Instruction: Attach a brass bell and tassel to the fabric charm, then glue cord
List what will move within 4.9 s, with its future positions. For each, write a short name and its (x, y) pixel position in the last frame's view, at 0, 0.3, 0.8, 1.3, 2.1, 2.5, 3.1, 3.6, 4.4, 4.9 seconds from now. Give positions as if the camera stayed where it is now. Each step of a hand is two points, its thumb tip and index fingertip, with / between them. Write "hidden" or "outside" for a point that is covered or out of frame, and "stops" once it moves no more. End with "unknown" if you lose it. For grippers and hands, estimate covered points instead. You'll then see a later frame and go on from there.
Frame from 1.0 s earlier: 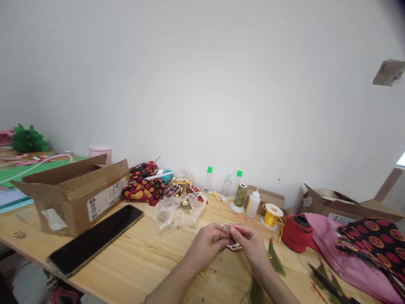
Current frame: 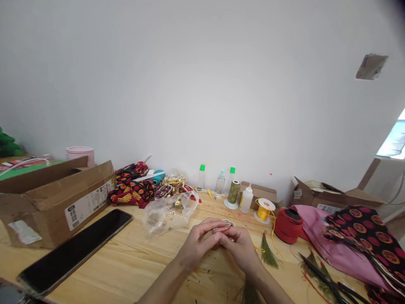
round brass bell: hidden hidden hidden (215, 244) (226, 248) (228, 253) (226, 254) (223, 254) (224, 260) (226, 262)
thin red cord: hidden hidden hidden (217, 228) (229, 219) (227, 220) (227, 222) (221, 225) (214, 233) (212, 235)
left hand: (222, 235)/(230, 226) (225, 239)/(229, 231) (220, 232)/(221, 233) (215, 228)/(215, 228) (228, 250)/(230, 233) (229, 255)/(233, 242) (218, 232)/(221, 228) (198, 251)/(203, 233) (165, 220)/(169, 220) (162, 223)/(164, 227)
right hand: (216, 234)/(212, 239) (214, 239)/(210, 249) (213, 241)/(208, 244) (219, 232)/(212, 236) (230, 221)/(226, 221) (229, 224)/(224, 223) (228, 224)/(223, 224) (222, 228)/(218, 232) (216, 237)/(212, 240) (214, 239)/(210, 242)

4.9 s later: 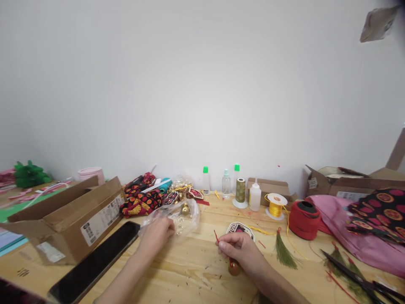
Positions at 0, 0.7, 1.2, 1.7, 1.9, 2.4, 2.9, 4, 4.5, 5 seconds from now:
thin red cord: (218, 240) (219, 236) (222, 231) (222, 233) (223, 235) (221, 233) (223, 228) (221, 235) stops
small gold bead: hidden (205, 233) (220, 234) (221, 237) (221, 238) (219, 236) (217, 235) (214, 230) (215, 230) (217, 233)
left hand: (171, 231)/(173, 234) (205, 236)/(204, 229) (222, 236)/(220, 234) (220, 241)/(221, 237) (224, 243)/(224, 234) (223, 242)/(230, 242) (217, 233)/(219, 232) (215, 232)/(217, 232) (215, 233)/(218, 233) (218, 236)/(221, 236)
right hand: (218, 244)/(216, 247) (221, 240)/(218, 243) (223, 234)/(221, 236) (225, 236)/(222, 240) (224, 237)/(221, 241) (224, 236)/(223, 241) (225, 233)/(227, 240) (226, 239)/(226, 245) stops

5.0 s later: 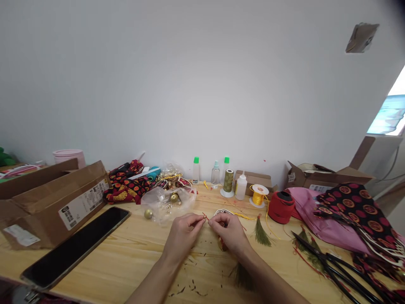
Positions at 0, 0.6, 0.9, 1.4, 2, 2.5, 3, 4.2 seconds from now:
round brass bell: (223, 244) (222, 245) (222, 245) (224, 247) (215, 246) (216, 243) (216, 240) (214, 234)
thin red cord: (207, 219) (207, 219) (212, 234) (214, 232) (221, 241) (212, 249) hidden (214, 256)
small gold bead: (204, 217) (208, 226) (210, 231) (213, 240) hidden hidden hidden hidden
left hand: (204, 220)/(208, 221) (207, 224)/(212, 227) (208, 226)/(213, 228) (211, 242)/(214, 245) (208, 250)/(211, 257) (212, 239)/(213, 253) (216, 245)/(214, 244) (213, 241)/(214, 242)
right hand: (210, 221)/(210, 227) (207, 219)/(205, 225) (208, 221)/(206, 221) (211, 221)/(211, 221) (223, 240)/(222, 235) (210, 249)/(208, 245) (214, 276)/(210, 274) (215, 265)/(212, 261)

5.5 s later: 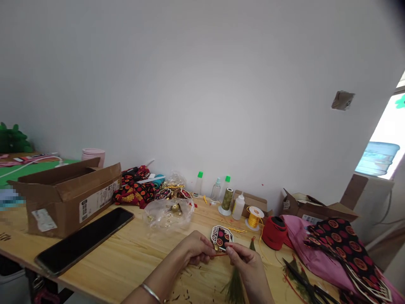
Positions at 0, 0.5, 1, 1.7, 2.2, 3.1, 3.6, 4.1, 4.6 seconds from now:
round brass bell: (216, 247) (217, 248) (219, 251) (214, 257) hidden hidden hidden hidden hidden
left hand: (219, 254)/(215, 253) (221, 250)/(216, 249) (218, 250)/(216, 249) (214, 250)/(215, 243) (213, 243)/(218, 239) (215, 246)/(220, 245) (214, 242)/(217, 245) (214, 242)/(217, 235) (214, 240)/(213, 231)
right hand: (226, 248)/(223, 245) (231, 249)/(227, 247) (225, 258)/(221, 255) (218, 245)/(213, 244) (221, 242)/(216, 249) (220, 245)/(213, 231) (218, 245)/(212, 230) (219, 247)/(211, 233) (215, 243)/(211, 245)

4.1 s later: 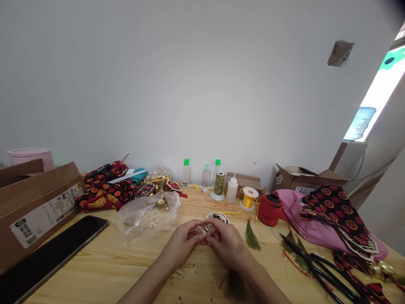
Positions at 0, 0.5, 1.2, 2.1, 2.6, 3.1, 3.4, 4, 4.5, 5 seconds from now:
round brass bell: hidden hidden (208, 241) (210, 241) (212, 241) (214, 242) (214, 243) (215, 247) (213, 247) (212, 250)
thin red cord: hidden hidden (210, 233) (213, 229) (217, 227) (220, 226) (221, 225) (217, 238) (217, 242) (214, 243)
left hand: (206, 235)/(209, 226) (206, 234)/(205, 223) (211, 230)/(208, 221) (210, 240)/(214, 233) (215, 245)/(220, 238) (210, 246)/(214, 243) (212, 245)/(215, 249) (211, 258)/(215, 267) (212, 255)/(212, 262) (209, 253)/(208, 256)
right hand: (212, 240)/(202, 226) (208, 237)/(203, 240) (212, 228)/(210, 231) (216, 221)/(217, 224) (218, 220)/(220, 222) (223, 216)/(225, 218) (225, 214)/(227, 216) (214, 225)/(217, 228) (215, 230)/(214, 232) (216, 234)/(212, 237)

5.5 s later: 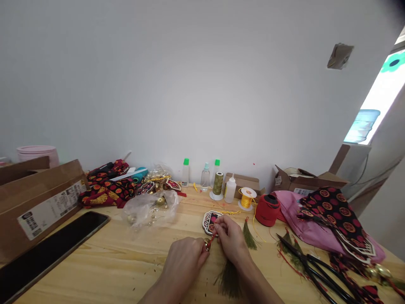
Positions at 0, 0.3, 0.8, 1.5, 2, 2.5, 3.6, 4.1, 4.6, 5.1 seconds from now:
round brass bell: (206, 246) (205, 243) (206, 241) (209, 243) (210, 244) (212, 247) (212, 244) (209, 248) (210, 243) (218, 229)
thin red cord: (212, 238) (210, 237) (212, 234) (214, 233) (215, 234) (217, 235) (215, 234) (211, 237) (212, 234) (218, 219)
left hand: (204, 249)/(201, 257) (197, 247)/(199, 255) (199, 243)/(202, 250) (202, 244)/(203, 253) (207, 247)/(211, 252) (210, 251)/(210, 264) (207, 247)/(210, 253) (198, 263)/(197, 270) (211, 242)/(211, 244) (227, 234)/(222, 226)
right hand: (215, 223)/(215, 226) (216, 219)/(217, 222) (219, 218)/(220, 220) (220, 214)/(222, 216) (220, 213)/(221, 216) (220, 214)/(221, 217) (220, 215)/(220, 218) (212, 221)/(213, 225) (211, 222)/(213, 225) (220, 215)/(221, 216)

